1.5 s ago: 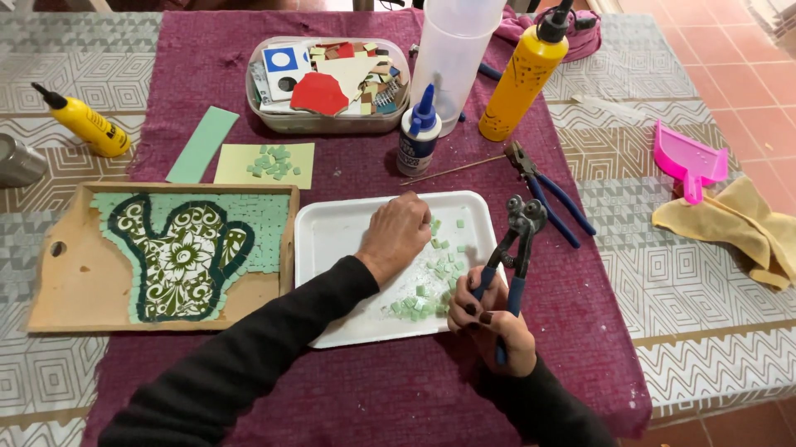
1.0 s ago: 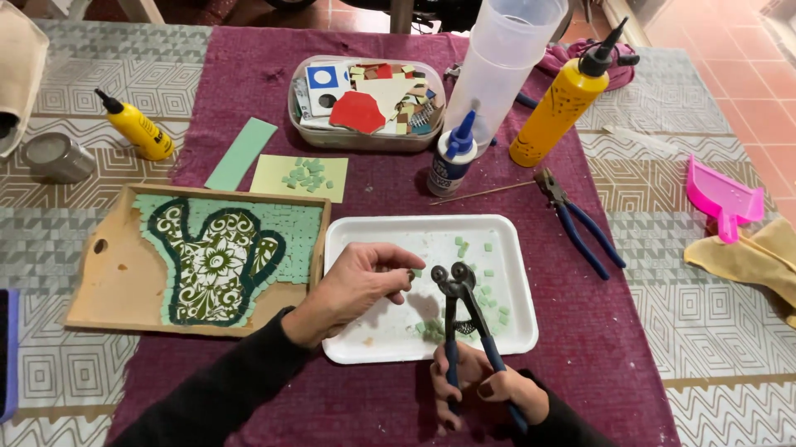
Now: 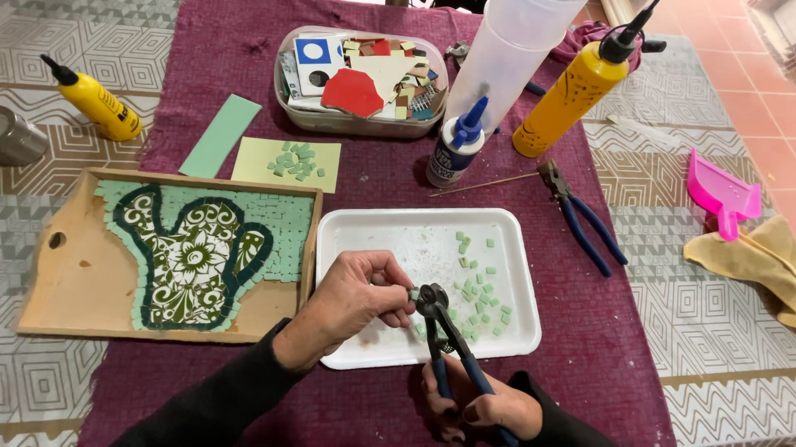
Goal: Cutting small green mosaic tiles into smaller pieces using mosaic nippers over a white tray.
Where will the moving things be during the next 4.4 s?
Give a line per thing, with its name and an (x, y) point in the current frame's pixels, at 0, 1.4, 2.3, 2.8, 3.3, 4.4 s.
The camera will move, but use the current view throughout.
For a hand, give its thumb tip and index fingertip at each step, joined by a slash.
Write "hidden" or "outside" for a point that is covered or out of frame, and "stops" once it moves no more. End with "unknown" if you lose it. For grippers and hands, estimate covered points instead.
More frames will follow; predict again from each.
wheeled mosaic nippers with blue handles: (448, 345) (446, 340) (445, 344) (458, 329) (453, 330) (449, 337)
left hand: (408, 300)/(409, 294) (406, 301)/(405, 297) (403, 301)/(406, 296) (399, 290)/(420, 279) (406, 300)/(412, 279) (411, 304)/(415, 293)
right hand: (475, 417)/(433, 390) (464, 406)/(445, 386) (475, 414)/(431, 393) (481, 398)/(447, 374) (475, 404)/(442, 374) (469, 409)/(447, 382)

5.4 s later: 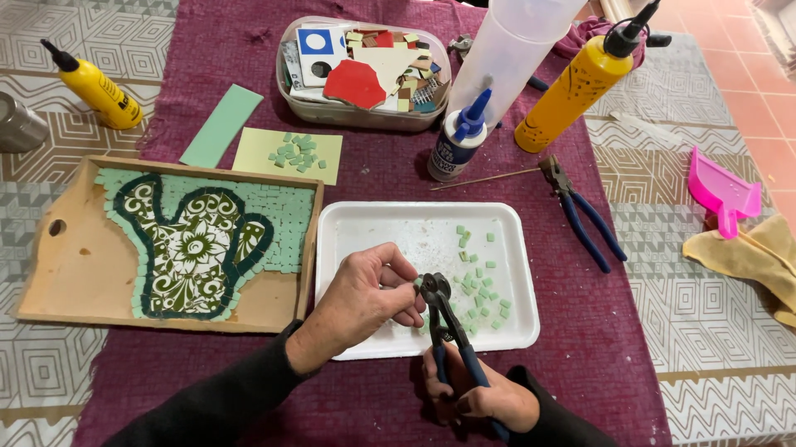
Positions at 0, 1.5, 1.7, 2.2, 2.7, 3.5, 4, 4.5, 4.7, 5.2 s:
left hand: (414, 297)/(412, 287) (418, 298)/(419, 290) (414, 290)/(418, 272) (408, 285)/(415, 270) (405, 293)/(413, 291) (407, 292)/(410, 286) (406, 294)/(410, 292) (406, 294)/(410, 292) (404, 293)/(409, 291) (402, 286)/(419, 279)
right hand: (473, 410)/(434, 374) (469, 393)/(438, 372) (470, 394)/(434, 371) (473, 393)/(437, 365) (470, 400)/(435, 372) (474, 409)/(435, 380) (467, 414)/(434, 384) (468, 411)/(437, 383) (461, 406)/(439, 382) (475, 402)/(443, 372)

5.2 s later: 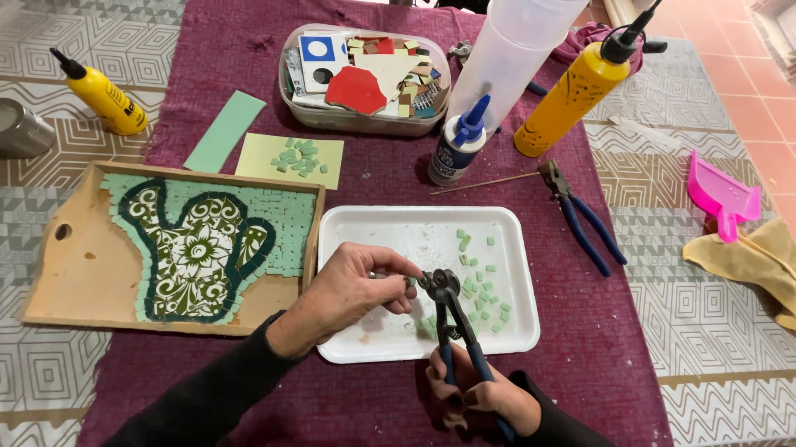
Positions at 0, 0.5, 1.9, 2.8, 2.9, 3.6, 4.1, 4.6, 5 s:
wheeled mosaic nippers with blue handles: (454, 332) (453, 337) (450, 334) (467, 322) (479, 323) (548, 286) (542, 290) (477, 313) (473, 317)
small green mosaic tile: (412, 281) (423, 285) (424, 283) (417, 272) (407, 260) hidden hidden hidden hidden
left hand: (403, 287)/(420, 280) (411, 295)/(421, 285) (417, 296)/(423, 289) (413, 278)/(429, 269) (401, 269)/(415, 248) (406, 267)/(409, 267) (422, 313)/(412, 318) (397, 271)/(417, 264) (407, 286)/(413, 273)
right hand: (476, 403)/(445, 373) (472, 410)/(440, 376) (458, 403)/(445, 379) (482, 389)/(452, 361) (489, 392)/(458, 361) (521, 349)/(511, 313) (521, 357)/(501, 311) (484, 387)/(458, 348) (486, 389)/(456, 355)

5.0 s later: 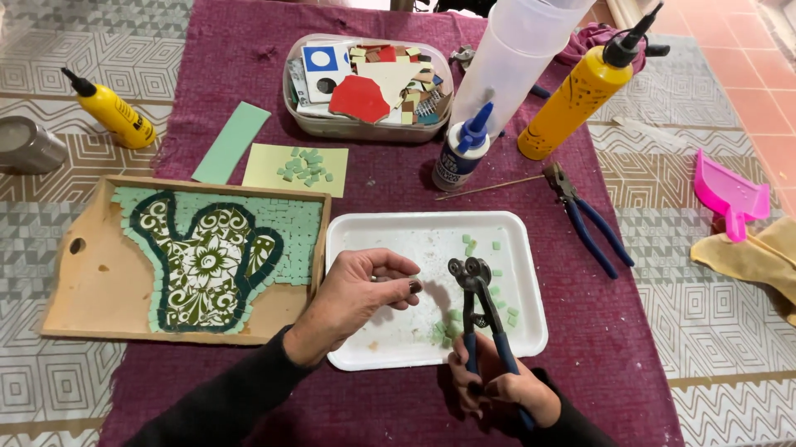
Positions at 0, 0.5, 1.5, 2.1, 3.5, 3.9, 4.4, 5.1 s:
wheeled mosaic nippers with blue handles: (481, 319) (477, 321) (472, 328) (468, 332) (455, 343) stops
small green mosaic tile: (414, 281) (419, 284) (425, 300) (419, 294) stops
left hand: (414, 289)/(420, 276) (411, 291)/(425, 277) (430, 305)/(426, 298) (413, 297)/(431, 286) (415, 301)/(417, 296) (414, 301)/(416, 296) (414, 303)/(419, 295) (414, 299)/(420, 289)
right hand: (495, 393)/(464, 358) (495, 394)/(464, 361) (493, 404)/(458, 370) (491, 407)/(457, 371) (476, 413)/(451, 384) (481, 404)/(456, 381) (480, 415)/(444, 386) (483, 410)/(458, 381)

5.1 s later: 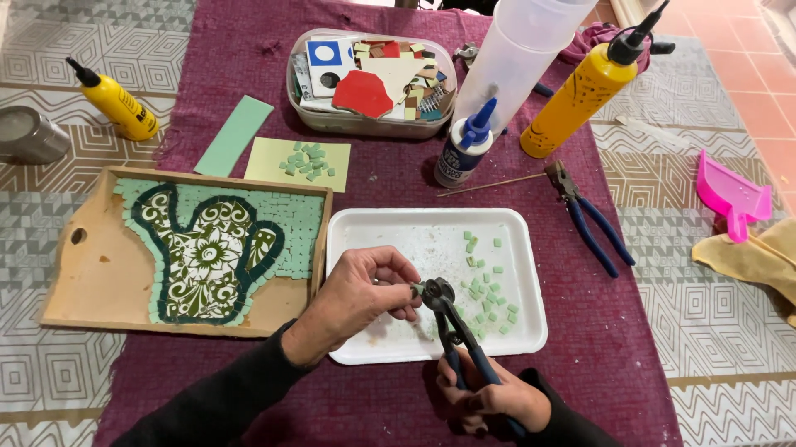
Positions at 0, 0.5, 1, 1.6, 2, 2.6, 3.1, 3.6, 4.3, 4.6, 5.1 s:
left hand: (411, 297)/(418, 287) (408, 293)/(417, 283) (415, 302)/(416, 291) (417, 303)/(417, 293) (414, 302)/(416, 292) (414, 300)/(424, 285) (417, 296)/(419, 288) (418, 298)/(421, 291) (419, 296)/(423, 290) (416, 291)/(430, 275) (412, 298)/(416, 288)

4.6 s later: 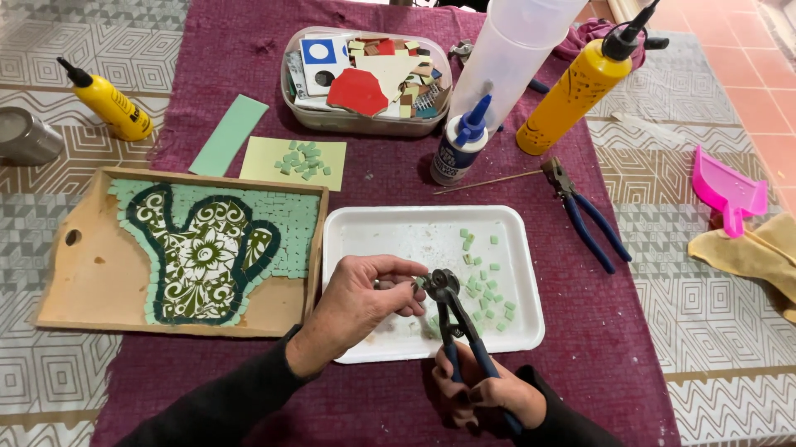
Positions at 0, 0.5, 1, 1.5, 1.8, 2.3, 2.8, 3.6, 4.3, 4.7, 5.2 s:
wheeled mosaic nippers with blue handles: (456, 330) (458, 332) (452, 342) stops
small green mosaic tile: (418, 282) (413, 288) (417, 295) (416, 298) (415, 298) (415, 299) (415, 293) (418, 290) stops
left hand: (415, 292)/(429, 275) (411, 298)/(414, 288) (409, 302)/(408, 296) (408, 302)/(411, 299) (406, 302)/(409, 299) (408, 301)/(411, 298) (406, 298)/(408, 294) (408, 302)/(410, 292) stops
right hand: (482, 399)/(451, 372) (484, 404)/(449, 374) (482, 414)/(444, 384) (483, 419)/(443, 389) (470, 419)/(450, 389) (475, 421)/(450, 401) (474, 405)/(452, 383) (483, 412)/(444, 381) (468, 406)/(452, 381) (477, 413)/(437, 383) (470, 413)/(440, 381)

